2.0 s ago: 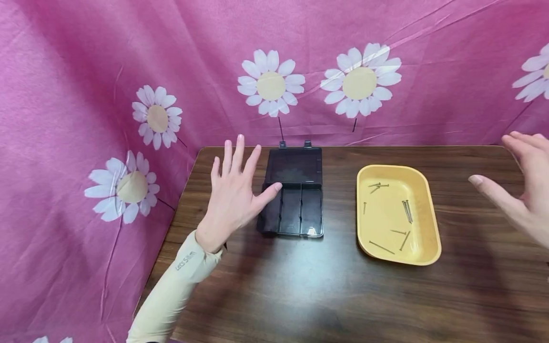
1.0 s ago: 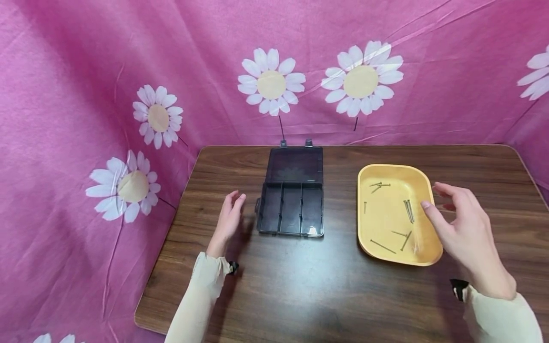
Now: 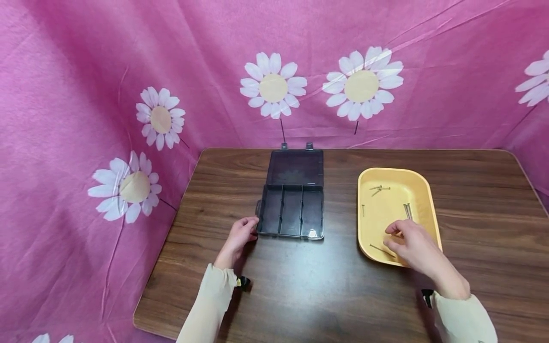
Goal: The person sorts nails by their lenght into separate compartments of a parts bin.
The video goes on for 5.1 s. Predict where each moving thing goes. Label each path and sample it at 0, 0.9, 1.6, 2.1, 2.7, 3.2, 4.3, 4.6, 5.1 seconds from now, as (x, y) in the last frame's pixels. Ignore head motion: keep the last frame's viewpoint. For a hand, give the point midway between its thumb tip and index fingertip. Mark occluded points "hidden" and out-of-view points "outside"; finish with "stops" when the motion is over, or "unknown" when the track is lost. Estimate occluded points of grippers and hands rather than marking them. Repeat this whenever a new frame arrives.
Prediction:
long metal nail: (382, 251) (382, 251) (377, 247) (375, 248) (375, 245) (378, 242) (382, 229) (385, 226) (391, 222)
right hand: (395, 240) (393, 252) (399, 257) (396, 257) (395, 255) (397, 254) (395, 238) (398, 233) (403, 228)

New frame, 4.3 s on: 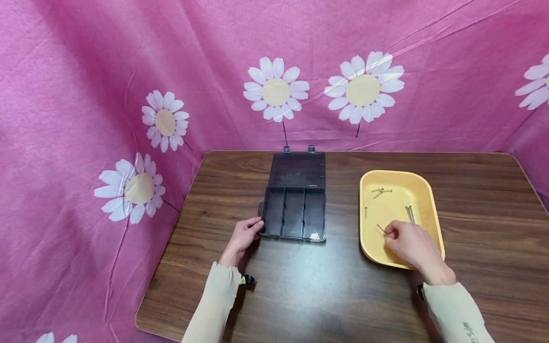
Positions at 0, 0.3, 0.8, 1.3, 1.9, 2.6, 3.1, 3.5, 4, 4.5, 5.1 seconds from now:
long metal nail: (383, 231) (387, 227) (393, 223) (390, 219) (367, 212) (338, 219) (325, 225) (323, 228) (321, 231) stops
right hand: (397, 240) (399, 235) (405, 230) (400, 225) (375, 218) (347, 221) (335, 224) (332, 228) (331, 232) (331, 232) (337, 224)

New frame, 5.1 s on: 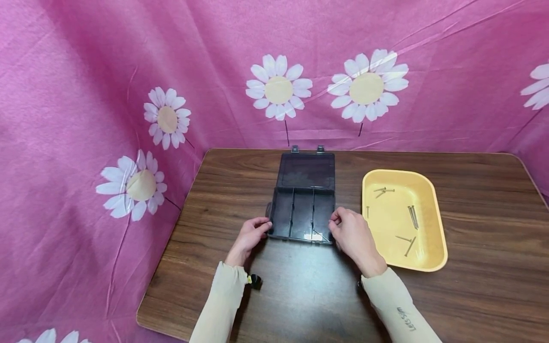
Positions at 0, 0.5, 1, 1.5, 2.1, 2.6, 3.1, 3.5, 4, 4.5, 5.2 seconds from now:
long metal nail: (415, 216) (415, 216) hidden hidden hidden hidden (400, 218) (394, 226) (393, 227) (393, 229) (397, 224)
long metal nail: (413, 217) (413, 217) hidden hidden hidden hidden (399, 219) (392, 227) (391, 228) stops
long metal nail: (412, 217) (412, 217) hidden hidden hidden hidden (398, 219) (391, 227) (390, 228) (389, 229) (392, 234)
right hand: (340, 223) (359, 214) (391, 211) (407, 219) (412, 226) (412, 225) (412, 226) (408, 235) unknown

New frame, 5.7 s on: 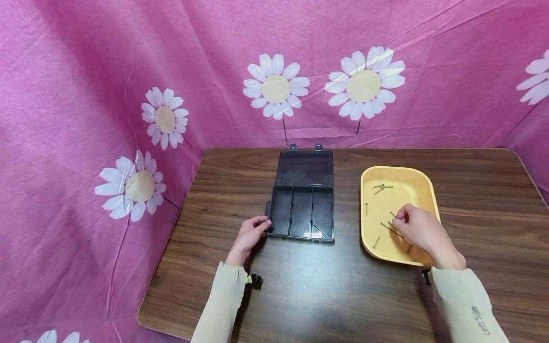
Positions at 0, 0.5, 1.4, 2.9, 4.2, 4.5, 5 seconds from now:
long metal nail: (396, 217) (394, 211) (373, 202) (328, 210) (324, 219) (318, 225) (318, 225)
right hand: (405, 223) (403, 213) (381, 205) (334, 212) (332, 218) (333, 216) (344, 211)

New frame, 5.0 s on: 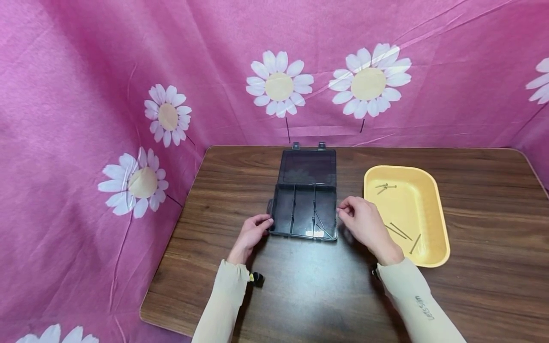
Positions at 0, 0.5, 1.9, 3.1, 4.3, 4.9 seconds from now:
long metal nail: (401, 232) (401, 232) (401, 232) (401, 232) (395, 227) (392, 221)
right hand: (347, 211) (379, 207) (402, 233) (402, 244) (407, 240) (404, 226)

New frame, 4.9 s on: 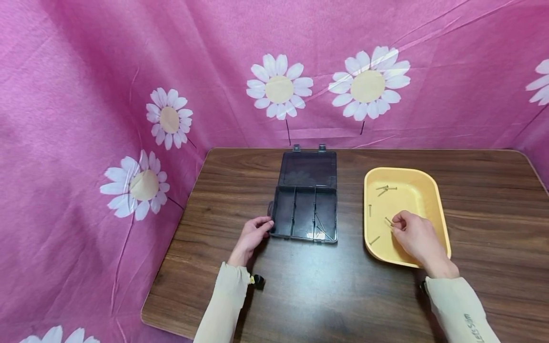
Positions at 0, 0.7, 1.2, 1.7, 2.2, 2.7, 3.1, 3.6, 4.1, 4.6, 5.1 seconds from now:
long metal nail: (391, 223) (395, 220) (399, 216) (397, 209) (392, 203) (381, 201) (368, 201) (355, 201) (343, 204) (334, 205) (330, 206)
right hand: (404, 227) (404, 225) (407, 219) (407, 212) (400, 207) (388, 204) (375, 205) (361, 204) (350, 205) (342, 209) (338, 209)

